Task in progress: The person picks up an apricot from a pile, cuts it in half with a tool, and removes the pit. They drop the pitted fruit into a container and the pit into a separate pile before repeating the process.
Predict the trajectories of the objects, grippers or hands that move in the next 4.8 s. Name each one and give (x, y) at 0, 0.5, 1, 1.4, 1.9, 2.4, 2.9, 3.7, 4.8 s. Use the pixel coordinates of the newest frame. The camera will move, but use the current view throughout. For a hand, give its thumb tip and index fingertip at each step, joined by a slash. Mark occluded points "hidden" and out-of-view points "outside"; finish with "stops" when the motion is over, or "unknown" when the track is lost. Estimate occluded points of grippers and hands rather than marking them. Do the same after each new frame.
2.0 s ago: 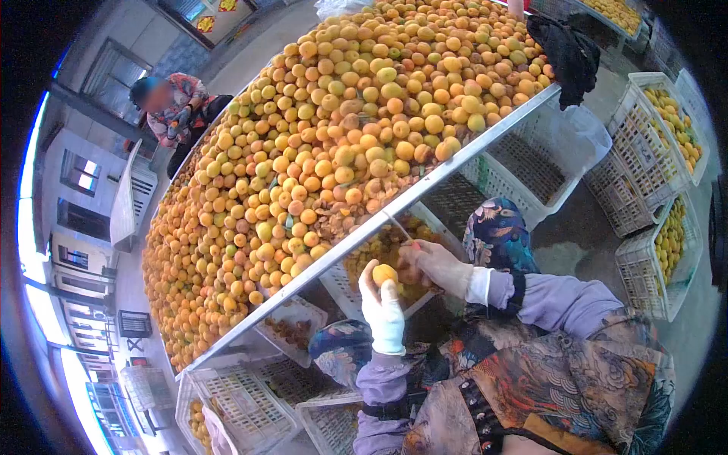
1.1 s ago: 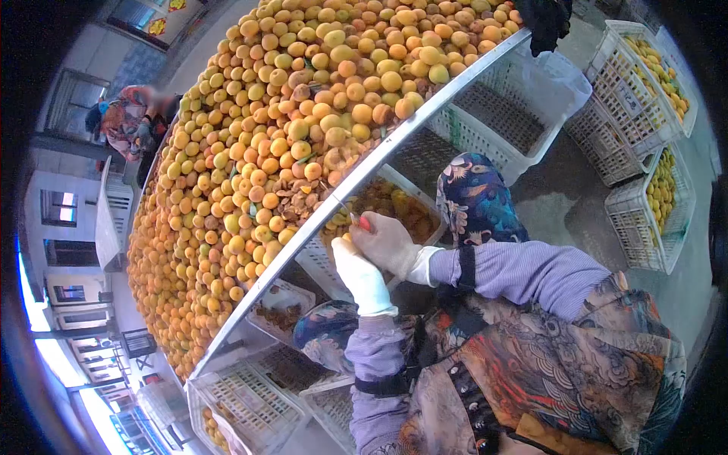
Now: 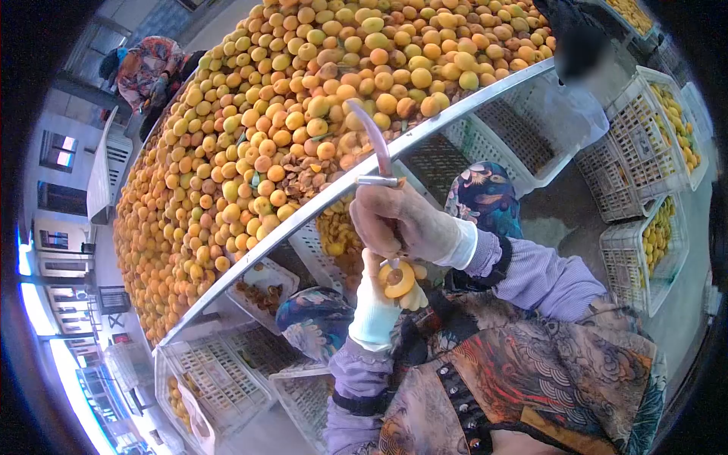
red-handled pitting knife: (387, 184) (395, 192) (412, 167) (399, 167) (415, 130) (417, 131) (409, 143) (370, 208) (375, 251)
yellow-orange apricot: (397, 279) (406, 275) (396, 257) (392, 252) (324, 188) hidden hidden hidden hidden
yellow-orange apricot: hidden hidden hidden hidden hidden hidden (317, 127) (330, 199) (351, 237)
left hand: (367, 252)/(400, 250) (386, 252)/(421, 267) (396, 247)/(401, 244) (404, 250)/(393, 237) (298, 173)/(331, 183) (322, 187)/(309, 179) (327, 131)/(303, 121) (322, 212)/(320, 189) (340, 246)/(342, 223)
right hand: (366, 198)/(385, 231) (375, 203)/(392, 235) (391, 165)/(410, 200) (376, 166)/(393, 196) (395, 123)/(397, 151) (399, 130)/(406, 157) (387, 148)/(395, 166) (370, 211)/(369, 229) (370, 252)/(376, 272)

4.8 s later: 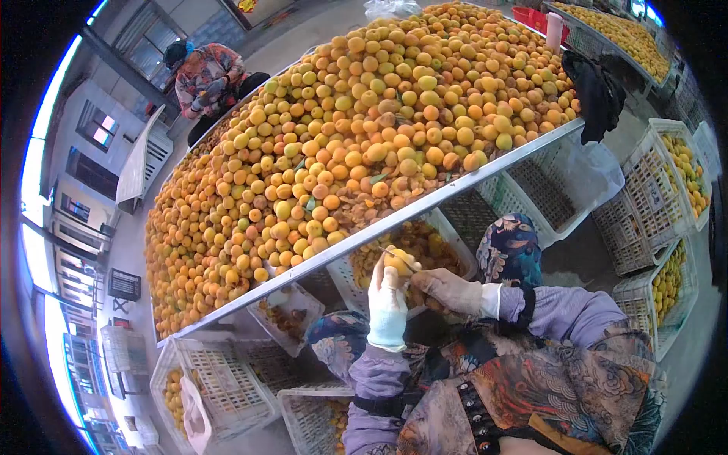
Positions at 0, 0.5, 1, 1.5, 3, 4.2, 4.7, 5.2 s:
red-handled pitting knife: (419, 276) (415, 280) (412, 277) (415, 288) (421, 280) (451, 211) (460, 210) (451, 189)
yellow-orange apricot: (399, 263) (390, 262) (393, 261) (396, 272) (407, 257) (435, 294) (444, 297) (438, 273)
left hand: (391, 268)/(392, 250) (378, 264)/(387, 249) (381, 265)/(397, 253) (379, 260)/(397, 256) (395, 253)/(411, 258) (443, 286)/(436, 271) (421, 272)/(450, 276) (414, 256)/(446, 263)
right hand: (415, 275)/(415, 296) (412, 282)/(403, 294) (406, 277)/(405, 298) (410, 288)/(407, 304) (420, 267)/(422, 300) (434, 219)/(436, 242) (455, 210)/(459, 245) (434, 189)/(436, 211)

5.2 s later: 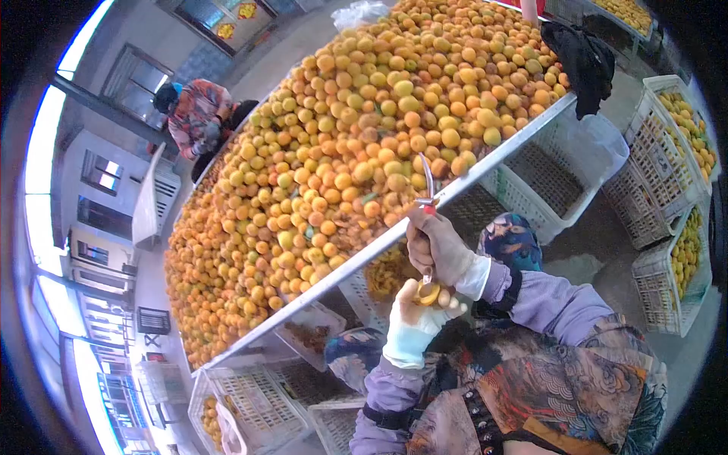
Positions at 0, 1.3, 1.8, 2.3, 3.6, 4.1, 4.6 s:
red-handled pitting knife: (430, 208) (449, 172) (437, 188) (407, 238) (414, 302) (405, 300) (406, 297)
yellow-orange apricot: hidden hidden (364, 169) (365, 238) (386, 296) (384, 294) (386, 289)
left hand: (403, 279)/(435, 283) (374, 243)/(364, 240) (370, 179)/(358, 157) (355, 246)/(367, 229) (359, 301)/(390, 284) (376, 298)/(382, 278) (375, 292)/(390, 278)
right hand: (412, 211)/(417, 233) (437, 173)/(437, 193) (424, 188)/(424, 204) (404, 243)/(403, 256) (412, 310)/(420, 327) (403, 303)/(413, 327) (403, 302)/(412, 324)

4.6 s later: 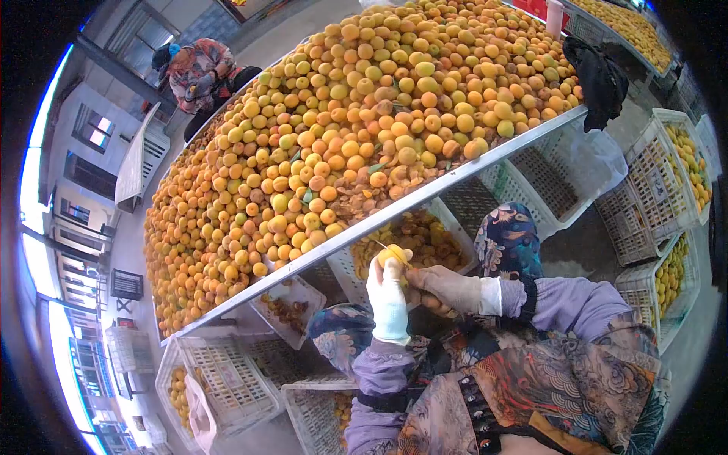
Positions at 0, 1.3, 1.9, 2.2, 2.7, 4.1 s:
red-handled pitting knife: (412, 271) (416, 275) (410, 282) (413, 255) (441, 197) (446, 184)
yellow-orange apricot: (391, 259) (400, 257) (386, 256) (369, 267) (419, 278) (423, 255)
left hand: (382, 260)/(395, 249) (385, 250)/(410, 257) (366, 263)/(387, 251) (351, 269)/(367, 257) (424, 272)/(418, 262) (431, 258)/(413, 240)
right hand: (409, 275)/(414, 300) (408, 271)/(416, 294) (405, 263)/(404, 293) (405, 245)/(404, 278) (424, 203)/(422, 227) (431, 180)/(428, 200)

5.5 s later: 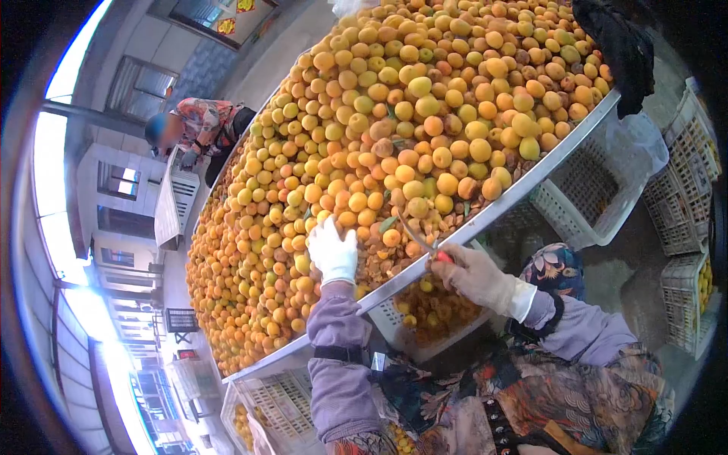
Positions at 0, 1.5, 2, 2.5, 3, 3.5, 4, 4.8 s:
red-handled pitting knife: (441, 256) (436, 345) (430, 344) (436, 343) (430, 349) stops
orange apricot: (328, 225) (406, 329) (414, 324) (416, 326) (420, 329) (419, 327) (409, 330) (402, 328)
left hand: (352, 232)/(332, 217) (404, 338)/(397, 315) (401, 326)/(420, 315) (408, 328)/(419, 316) (399, 325)/(423, 322) (397, 327)/(424, 319) (389, 338)/(414, 320) (393, 338)/(406, 322)
right hand: (433, 267)/(436, 263) (430, 347)/(433, 365) (429, 343)/(431, 360) (432, 339)/(435, 362) (427, 346)/(435, 363) (430, 345)/(436, 371) (419, 346)/(420, 363) (417, 335)/(420, 358)

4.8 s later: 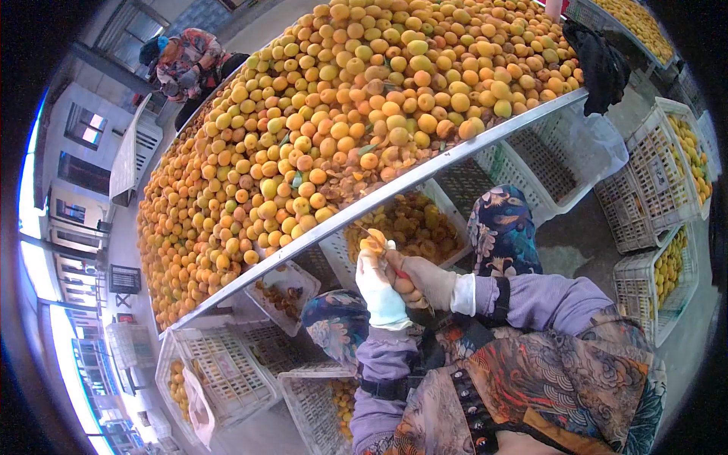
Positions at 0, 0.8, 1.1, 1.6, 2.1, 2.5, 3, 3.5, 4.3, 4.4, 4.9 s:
red-handled pitting knife: (398, 271) (413, 204) (424, 187) (432, 217) (413, 264) (432, 197) (433, 230) (439, 201) (469, 198) (466, 199) (441, 226)
orange apricot: (373, 243) (377, 252) (406, 266) (422, 272) (427, 274) (431, 275) (429, 278) (433, 272) (440, 255) (439, 257) hidden
left hand: (365, 250)/(377, 239) (362, 259)/(376, 239) (388, 261)/(401, 250) (422, 267)/(420, 253) (408, 262)/(426, 253) (437, 263)/(415, 247) (436, 273)/(431, 260) (419, 255)/(436, 262) (443, 264)/(438, 233) (448, 258)/(441, 240) (443, 264)/(431, 239)
right hand: (390, 249)/(390, 278) (408, 205)/(399, 234) (409, 200)/(407, 223) (404, 242)/(413, 249) (397, 282)/(398, 275) (415, 198)/(422, 224) (407, 245)/(413, 251) (420, 203)/(419, 220) (444, 195)/(444, 211) (440, 196)/(441, 211) (419, 234)/(424, 237)

